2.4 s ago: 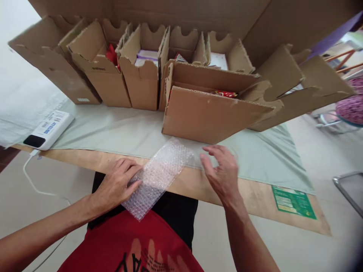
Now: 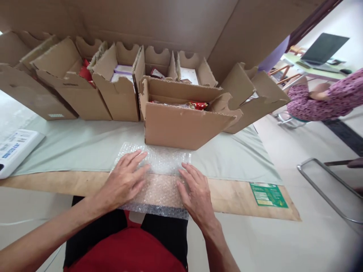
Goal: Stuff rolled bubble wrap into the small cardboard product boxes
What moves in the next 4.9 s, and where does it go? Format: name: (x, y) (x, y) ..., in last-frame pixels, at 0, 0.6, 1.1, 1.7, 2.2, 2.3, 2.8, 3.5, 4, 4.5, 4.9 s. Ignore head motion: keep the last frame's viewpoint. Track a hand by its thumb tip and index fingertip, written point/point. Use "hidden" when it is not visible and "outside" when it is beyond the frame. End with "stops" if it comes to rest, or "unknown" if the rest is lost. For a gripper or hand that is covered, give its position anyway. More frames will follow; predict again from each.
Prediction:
bubble wrap sheet: (156, 180) (153, 179) (157, 177) (161, 171) (159, 178) (158, 185) (145, 198) (137, 166) (139, 168) (143, 175) (144, 172)
left hand: (142, 175)/(149, 165) (123, 210)/(135, 179) (123, 177)/(123, 181) (129, 163)/(131, 155) (126, 162)/(120, 166) (126, 158)/(121, 160) (137, 187)/(143, 188) (129, 185)/(135, 178) (130, 191)/(133, 184) (131, 173)/(133, 165) (132, 177)/(132, 159)
right hand: (178, 179)/(175, 169) (187, 215)/(182, 199) (197, 189)/(193, 189) (190, 170)/(191, 167) (190, 180)/(193, 183) (188, 195)/(189, 188) (154, 240)/(148, 230) (141, 180)/(150, 156) (150, 188)/(140, 186) (147, 173)/(151, 162) (151, 178)/(152, 179)

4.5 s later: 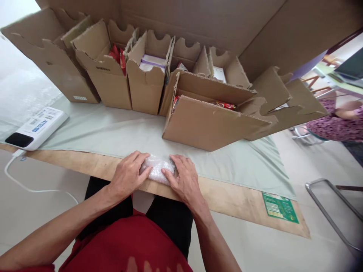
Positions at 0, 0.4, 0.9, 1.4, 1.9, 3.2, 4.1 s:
bubble wrap sheet: (158, 168) (161, 166) (167, 173) (175, 173) (176, 169) (239, 125) (218, 132)
left hand: (148, 165)/(150, 157) (149, 169)/(149, 152) (154, 177)/(163, 153) (171, 180)/(173, 159) (175, 172)/(178, 163) (204, 134)/(213, 137) (204, 134)/(214, 133)
right hand: (163, 167)/(166, 157) (169, 173)/(169, 173) (171, 184)/(178, 155) (180, 174)/(181, 155) (186, 179)/(189, 163) (257, 119)/(252, 126) (226, 133)/(220, 139)

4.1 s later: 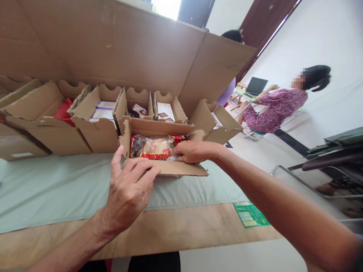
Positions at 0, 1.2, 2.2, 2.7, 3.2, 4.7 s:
bubble wrap sheet: (174, 159) (190, 117) stops
cardboard box with snack packets: (162, 153) (143, 177) (183, 184) (192, 168) hidden (191, 127)
left hand: (151, 172)/(159, 169) (123, 197)/(115, 178) (141, 237)/(139, 211) (167, 220)/(156, 188) (182, 209)/(171, 176) (177, 193)/(185, 186)
right hand: (179, 159)/(176, 165) (183, 197)/(182, 191) (215, 189)/(214, 175) (208, 172)/(204, 158) unknown

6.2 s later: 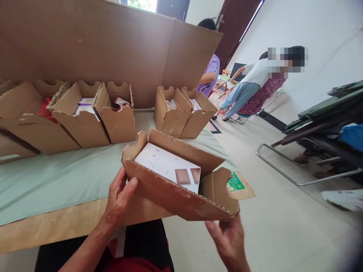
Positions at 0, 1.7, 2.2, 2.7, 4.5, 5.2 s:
cardboard box with white carton: (179, 181) hidden (160, 157) (162, 156) (190, 138) (190, 138)
white product carton: (169, 168) (155, 153) (162, 156) (191, 130) stops
right hand: (207, 212)/(217, 188) (166, 158)/(152, 145) (172, 161)/(160, 147) (213, 141)/(210, 134) unknown

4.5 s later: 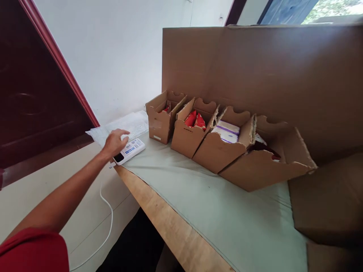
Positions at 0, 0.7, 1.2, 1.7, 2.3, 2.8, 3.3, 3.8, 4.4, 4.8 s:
bubble wrap sheet: hidden (119, 129) (197, 222) (203, 228) (221, 246) (227, 246) (220, 233) (226, 259) outside (240, 271)
left hand: (128, 139)/(132, 137) (120, 124)/(119, 128) outside/(216, 271) (171, 257)/(195, 236) (193, 244)/(199, 256) (195, 221)/(190, 222) (190, 208)/(191, 191) (195, 223)/(197, 202) (208, 246)/(195, 242) (224, 270)/(207, 263)

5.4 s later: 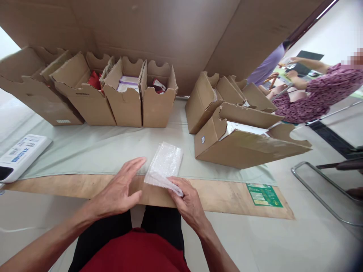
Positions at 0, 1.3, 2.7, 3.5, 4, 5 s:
cardboard box with white carton: (245, 141) (245, 141) (252, 147) (244, 146) stops
bubble wrap sheet: (164, 168) (159, 172) hidden (237, 118) (243, 119) (225, 126)
left hand: (138, 189)/(145, 161) (162, 178)/(161, 164) (226, 140)/(229, 139) (217, 143)/(223, 142) (217, 141)/(215, 144) (214, 142)/(221, 140)
right hand: (171, 188)/(165, 182) (172, 177)/(165, 176) unknown

